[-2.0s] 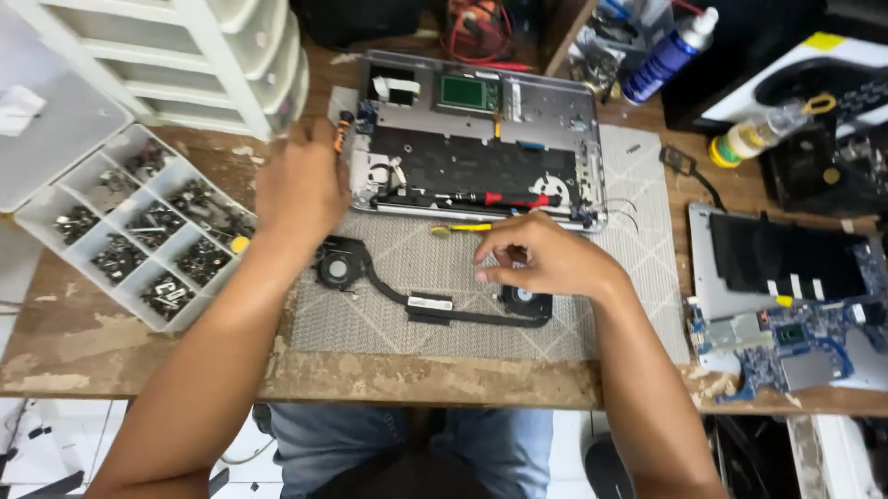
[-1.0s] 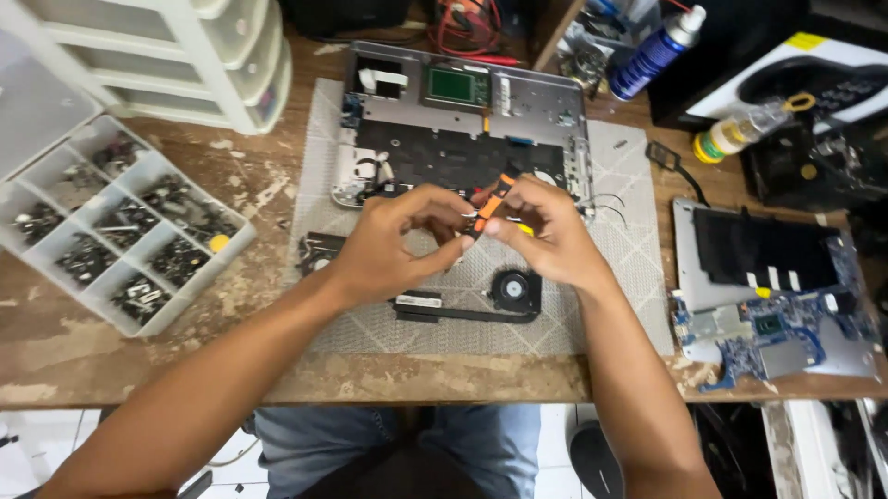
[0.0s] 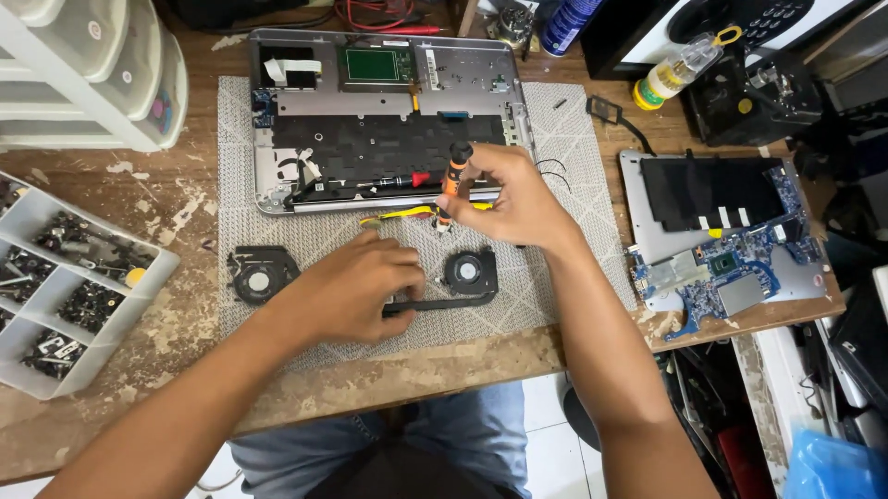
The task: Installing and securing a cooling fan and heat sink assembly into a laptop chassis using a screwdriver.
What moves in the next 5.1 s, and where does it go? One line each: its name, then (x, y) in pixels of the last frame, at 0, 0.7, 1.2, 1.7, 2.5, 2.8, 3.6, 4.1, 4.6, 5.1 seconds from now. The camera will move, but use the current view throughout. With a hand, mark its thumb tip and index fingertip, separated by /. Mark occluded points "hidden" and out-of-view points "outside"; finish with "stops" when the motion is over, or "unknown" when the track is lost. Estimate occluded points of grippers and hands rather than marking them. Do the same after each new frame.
orange and black screwdriver: (451, 183) (462, 169) (470, 185) (490, 177) (524, 194) (579, 153) (503, 197) (584, 183) (567, 108) (558, 139)
black dual-fan heat sink assembly: (377, 305) (333, 285) (330, 291) (328, 289) (333, 285) (323, 287) (395, 263) (401, 260) (279, 287) (339, 282)
yellow-handled brush: (413, 212) (413, 212) (413, 212) (413, 212) (498, 136) (607, 117) (525, 119) stops
red and black screwdriver: (418, 179) (418, 179) (418, 179) (418, 179) (418, 179) (418, 179) (491, 179) (564, 139) (554, 102) (562, 119)
left hand: (406, 314)/(414, 304) (421, 280)/(422, 231) (441, 275)/(435, 235) (438, 277)/(434, 238) (449, 267)/(433, 264) (438, 266)/(438, 246) (492, 257)/(485, 242) (490, 248)/(488, 237) (392, 255)/(393, 235) (433, 287)/(434, 230)
right hand: (451, 198)/(445, 189) (456, 184)/(439, 148) (471, 199)/(484, 141) (478, 190)/(504, 146) (512, 198)/(503, 194) (576, 175)/(588, 167) (516, 198)/(496, 175) (564, 155)/(562, 140) (554, 126)/(565, 121) (549, 161)/(527, 139)

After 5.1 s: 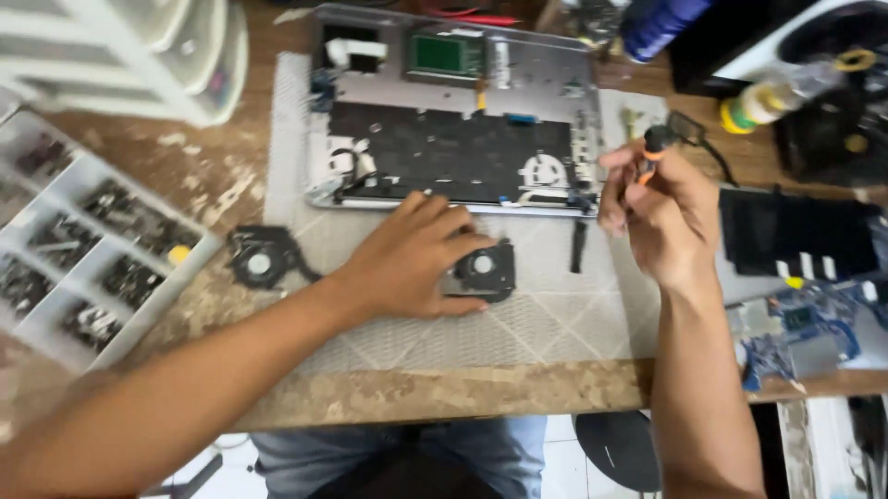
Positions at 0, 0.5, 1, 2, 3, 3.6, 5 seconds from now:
orange and black screwdriver: (647, 166) (560, 199) (546, 198) (533, 202) (516, 207) (517, 203) (522, 221)
red and black screwdriver: (644, 143) (660, 173) stops
left hand: (478, 311)/(486, 248) (484, 298)/(480, 232) (477, 284)/(475, 244) (478, 282)/(476, 240) (476, 282)/(475, 244) (479, 280)/(473, 246) (479, 248)/(474, 249)
right hand: (632, 191)/(608, 161) (535, 212)/(537, 183) (531, 206)/(588, 161) (513, 210)/(565, 170) (499, 226)/(531, 182) (502, 225)/(536, 175) (516, 242)/(543, 201)

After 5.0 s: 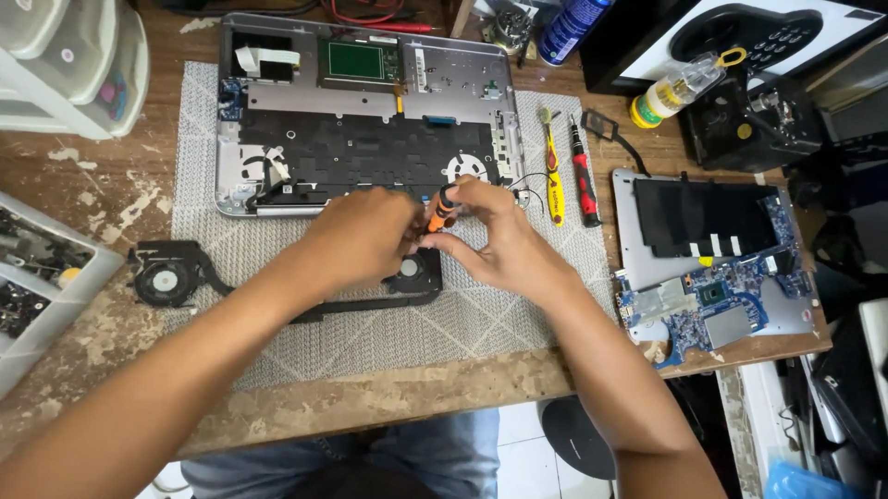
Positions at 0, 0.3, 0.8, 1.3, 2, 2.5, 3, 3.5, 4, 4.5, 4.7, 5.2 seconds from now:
orange and black screwdriver: (438, 218) (436, 221) (433, 223) (429, 223) (431, 223) (434, 228) (438, 213) (462, 200) stops
right hand: (439, 240)/(452, 197) (447, 236)/(456, 194) (432, 244)/(438, 198) (435, 243)/(440, 196) (436, 244)/(425, 190) (432, 250)/(415, 197) (439, 227)/(438, 171) (450, 221)/(475, 148) (447, 223)/(468, 148) (452, 215)/(480, 136) stops

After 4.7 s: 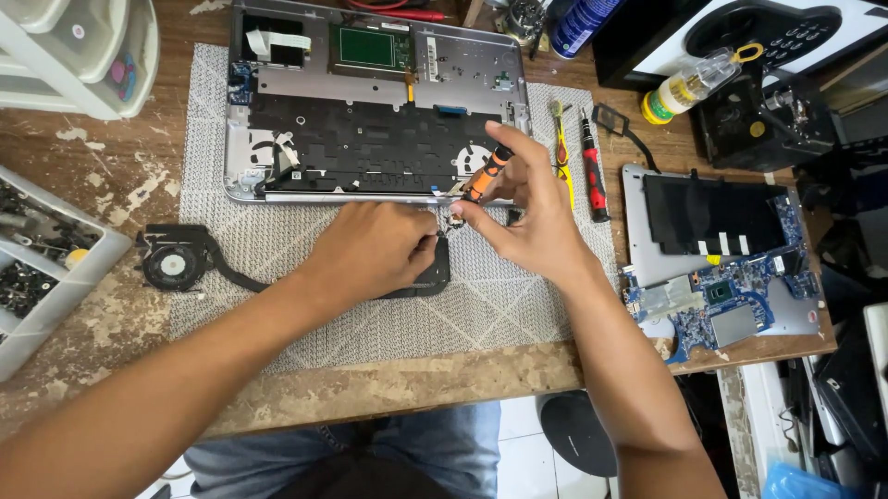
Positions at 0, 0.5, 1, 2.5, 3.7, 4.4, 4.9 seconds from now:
orange and black screwdriver: (481, 182) (478, 184) (482, 183) (482, 182) (481, 184) (452, 200) (443, 205)
left hand: (419, 239)/(415, 253) (421, 244)/(423, 248) (420, 241)/(422, 244) (387, 216)/(402, 200) (363, 222)/(382, 214) (389, 246)/(392, 244) (390, 252)/(399, 228)
right hand: (459, 204)/(493, 123) (457, 205)/(490, 125) (458, 204)/(492, 125) (461, 205)/(497, 125) (460, 205)/(496, 125) (438, 221)/(487, 164) (429, 223)/(470, 173)

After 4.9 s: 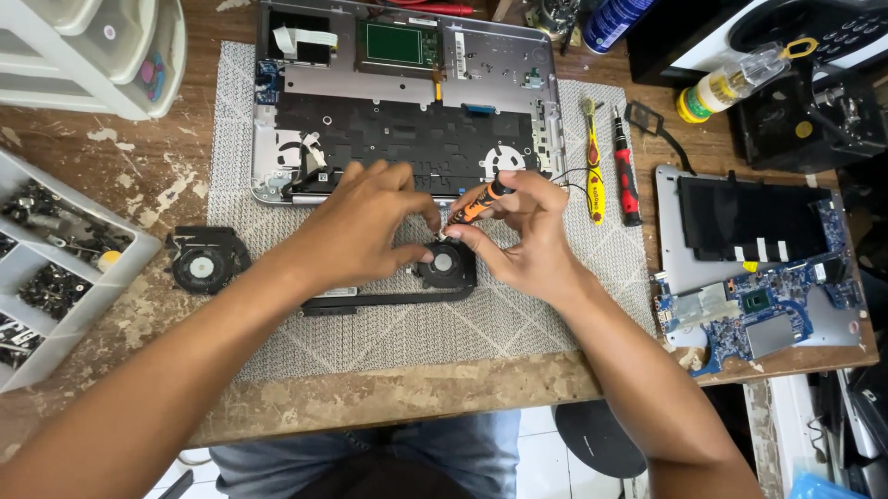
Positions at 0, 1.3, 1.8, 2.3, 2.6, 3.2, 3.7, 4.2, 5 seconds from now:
orange and black screwdriver: (475, 209) (448, 224) (448, 220) (450, 216) (450, 222) (445, 216) (448, 217) (449, 222) (450, 214)
left hand: (418, 257)/(427, 232) (414, 260)/(421, 243) (414, 257)/(419, 243) (415, 257)/(411, 237) (412, 257)/(414, 235) (412, 257)/(406, 240) (412, 255)/(413, 236) (415, 256)/(413, 236) (414, 256)/(420, 234)
right hand: (459, 228)/(505, 177) (438, 244)/(441, 200) (446, 233)/(460, 198) (441, 235)/(461, 192) (443, 241)/(437, 191) (447, 234)/(445, 178) (444, 242)/(434, 181) (446, 241)/(442, 186) (449, 233)/(438, 183)

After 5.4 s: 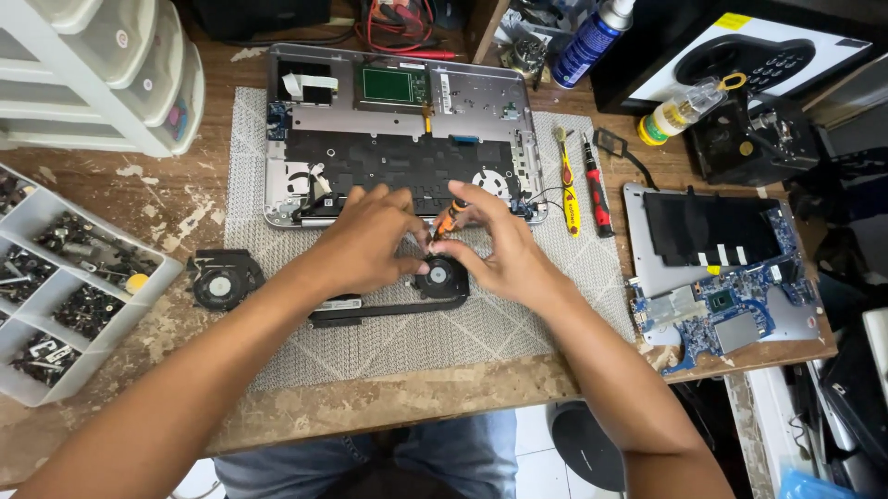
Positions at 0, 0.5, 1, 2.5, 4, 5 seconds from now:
orange and black screwdriver: (445, 222) (450, 234) (447, 239) (446, 231) (451, 227) (502, 185)
left hand: (413, 271)/(417, 255) (416, 268)/(418, 251) (415, 267)/(417, 254) (416, 267)/(419, 252) (418, 269)/(420, 257) (438, 250)/(436, 234)
right hand: (449, 246)/(453, 190) (451, 254)/(440, 206) (444, 258)/(440, 212) (454, 252)/(453, 197) (445, 249)/(452, 197) (490, 198)/(552, 129)

